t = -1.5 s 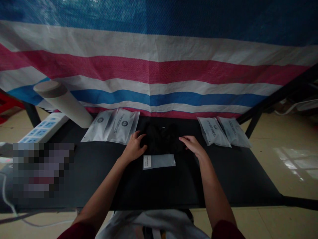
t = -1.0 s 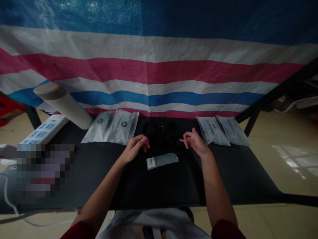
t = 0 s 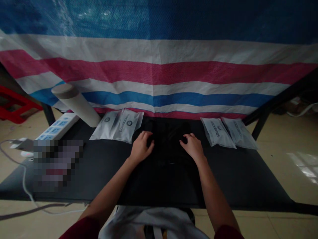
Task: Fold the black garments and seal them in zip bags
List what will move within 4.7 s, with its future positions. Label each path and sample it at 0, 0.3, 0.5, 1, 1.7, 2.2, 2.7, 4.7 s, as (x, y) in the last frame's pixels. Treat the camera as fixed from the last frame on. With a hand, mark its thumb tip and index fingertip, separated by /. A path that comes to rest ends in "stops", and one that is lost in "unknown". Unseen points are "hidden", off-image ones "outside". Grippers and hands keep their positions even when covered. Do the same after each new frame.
left hand: (153, 141)/(153, 135) (158, 147)/(155, 136) (157, 147)/(155, 137) (156, 146)/(154, 136) stops

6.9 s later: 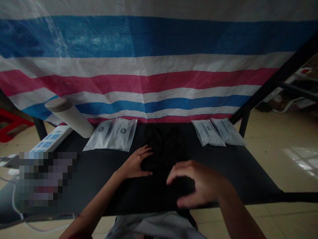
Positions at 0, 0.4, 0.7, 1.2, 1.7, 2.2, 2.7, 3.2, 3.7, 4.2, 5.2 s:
black garment: (165, 149) (164, 145) (163, 139) (162, 141) (161, 146) (161, 147) (161, 153) (161, 160) (162, 157) (158, 154) (162, 149)
frosted zip bag with white label: hidden (158, 159) (158, 159) (158, 159) (158, 159) (158, 159) (154, 160) (150, 161) (144, 144) stops
left hand: (151, 175)/(155, 154) (144, 165)/(151, 157) (146, 138)/(146, 137) (147, 141)/(145, 137) (144, 146)/(142, 147) (146, 155)/(149, 147) (146, 146)/(145, 147) (155, 141)/(153, 139) (160, 143)/(158, 137) (156, 144)/(155, 140) (164, 153)/(158, 147)
right hand: (175, 196)/(167, 175) (184, 165)/(181, 161) (181, 140)/(183, 146) (178, 140)/(181, 134) (185, 145)/(183, 146) (181, 151)/(175, 145) (176, 170)/(175, 165) (173, 163)/(172, 166) (160, 140)/(160, 139) (160, 144)/(160, 142) (165, 135)/(165, 136)

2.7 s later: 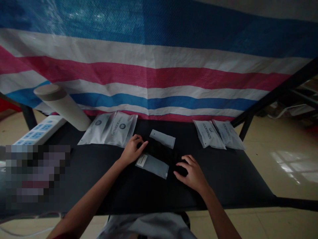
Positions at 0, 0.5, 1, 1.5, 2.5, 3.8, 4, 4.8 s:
black garment: (161, 152) (161, 160) (163, 157) (158, 153) (162, 148) (155, 151) (148, 151) (159, 155)
frosted zip bag with white label: (155, 160) (151, 162) (145, 142) (145, 142) (145, 142) (145, 142) (145, 142) hidden
left hand: (147, 144)/(145, 145) (156, 140)/(153, 137) (161, 142)/(159, 136) (157, 143)/(156, 139) (165, 153)/(159, 146) (147, 156)/(145, 149) (136, 157)/(136, 150) unknown
right hand: (176, 171)/(176, 166) (175, 165)/(174, 167) (162, 139)/(161, 138) (161, 144)/(161, 141) (166, 134)/(166, 135) (163, 140)/(162, 137) (161, 143)/(159, 139) (156, 148)/(158, 148)

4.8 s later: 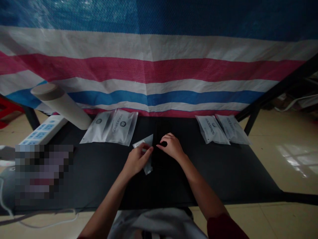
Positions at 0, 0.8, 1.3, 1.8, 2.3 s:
black garment: (161, 151) (160, 148) (160, 149) (163, 141) (171, 136)
right hand: (158, 145)/(160, 145) (165, 135)/(170, 128) (165, 138)/(165, 133) (165, 136)/(167, 131) (177, 129)/(179, 125)

